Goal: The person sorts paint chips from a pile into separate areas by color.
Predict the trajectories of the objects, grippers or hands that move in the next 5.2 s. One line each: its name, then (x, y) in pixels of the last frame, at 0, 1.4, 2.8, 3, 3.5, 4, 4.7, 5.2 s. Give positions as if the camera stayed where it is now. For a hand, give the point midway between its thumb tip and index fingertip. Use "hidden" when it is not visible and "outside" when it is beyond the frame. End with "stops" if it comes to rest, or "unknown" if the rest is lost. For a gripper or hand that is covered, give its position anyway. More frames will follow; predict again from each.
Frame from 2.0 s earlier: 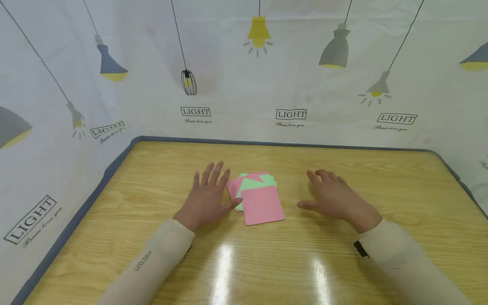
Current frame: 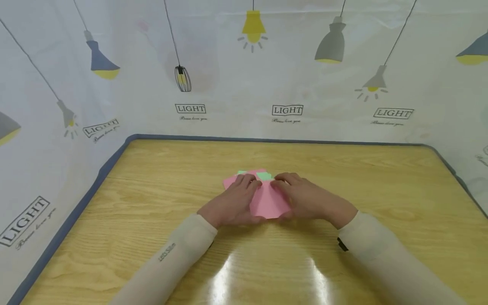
pink square paint chip: (268, 200) (344, 233) (349, 218) stops
green square paint chip: (250, 188) (250, 188) (261, 198) (257, 197) (251, 198) (253, 195) (250, 200) (218, 227)
left hand: (263, 200) (327, 229) (258, 197) (253, 196) (250, 197) (251, 195) (248, 201) (219, 225)
right hand: (274, 198) (334, 227) (278, 193) (267, 192) (258, 195) (258, 196) (253, 198) (227, 226)

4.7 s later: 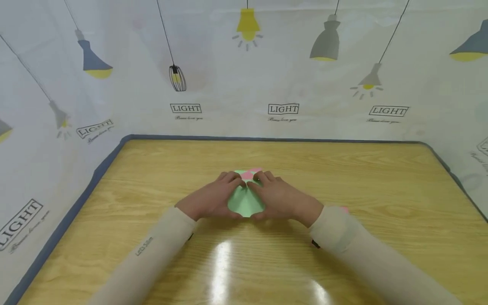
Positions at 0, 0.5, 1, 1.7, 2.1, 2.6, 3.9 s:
green square paint chip: (246, 201) (216, 229) (205, 239) (197, 246) (194, 248) (204, 246) (204, 246)
left hand: (244, 200) (216, 225) (205, 234) (200, 240) (200, 238) (222, 201) (245, 194)
right hand: (250, 198) (224, 226) (213, 239) (211, 243) (211, 243) (236, 206) (247, 193)

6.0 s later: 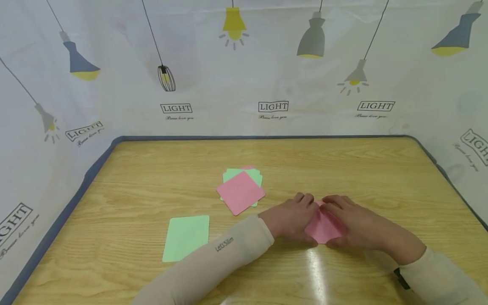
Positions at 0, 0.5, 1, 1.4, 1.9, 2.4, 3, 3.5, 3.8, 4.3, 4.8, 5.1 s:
pink square paint chip: (323, 225) (317, 223) (304, 230) stops
pink square paint chip: (240, 192) (240, 192) (244, 192) (236, 191) (234, 190) (230, 191) (231, 192) (254, 192) (284, 194) (309, 206) (317, 215) (316, 217)
left hand: (314, 223) (292, 201) (242, 193) (236, 194) (234, 193) (234, 193) (234, 193) (256, 191) (279, 192) (301, 204) (306, 213) (306, 216)
right hand: (318, 221) (311, 211) (266, 193) (245, 189) unknown

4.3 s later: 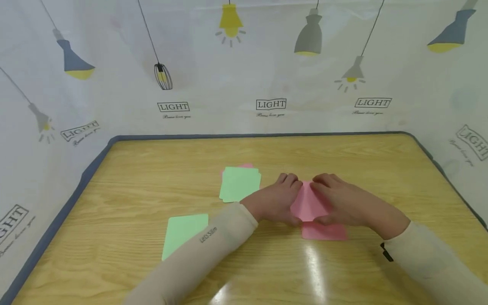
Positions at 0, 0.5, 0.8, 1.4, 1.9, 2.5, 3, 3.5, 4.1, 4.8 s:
pink square paint chip: (308, 203) (316, 213) (316, 215) (312, 213) (294, 226) stops
green square paint chip: (240, 184) (240, 184) (240, 184) (240, 184) (245, 185) (240, 185) (238, 185) (239, 185) (239, 185) (232, 189)
left hand: (299, 201) (305, 210) (305, 213) (295, 206) (243, 186) (235, 188) (233, 186) (234, 185) (235, 186) (227, 192)
right hand: (309, 199) (315, 207) (314, 210) (307, 204) (269, 191) (249, 183) (245, 184) (245, 183) (244, 185) (236, 189)

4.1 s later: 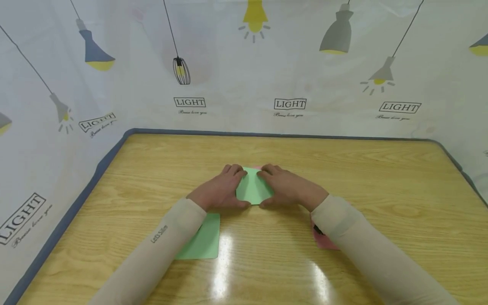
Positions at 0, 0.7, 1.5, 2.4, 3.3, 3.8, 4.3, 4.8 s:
green square paint chip: (253, 186) (246, 190) (215, 217) (205, 234) (209, 236) stops
left hand: (249, 186) (241, 193) (214, 216) (203, 231) (221, 215) (241, 192) (251, 189) (253, 184)
right hand: (258, 186) (251, 190) (226, 216) (219, 232) (224, 223) (259, 186) stops

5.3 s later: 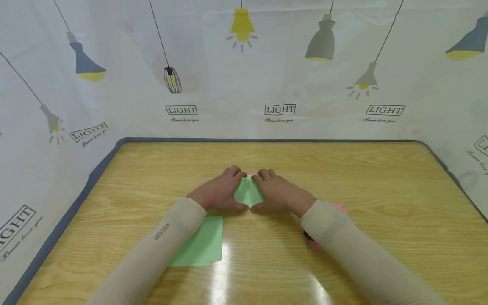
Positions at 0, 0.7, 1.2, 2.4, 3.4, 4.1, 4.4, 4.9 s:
green square paint chip: (249, 192) (247, 193) (247, 192) (246, 193) (219, 206) (198, 225) (194, 234) (192, 242)
left hand: (248, 189) (245, 192) (246, 191) (246, 190) (216, 206) (198, 227) (194, 234) (192, 239)
right hand: (252, 190) (250, 191) (251, 190) (249, 190) (226, 205) (209, 224) (205, 232) (205, 239)

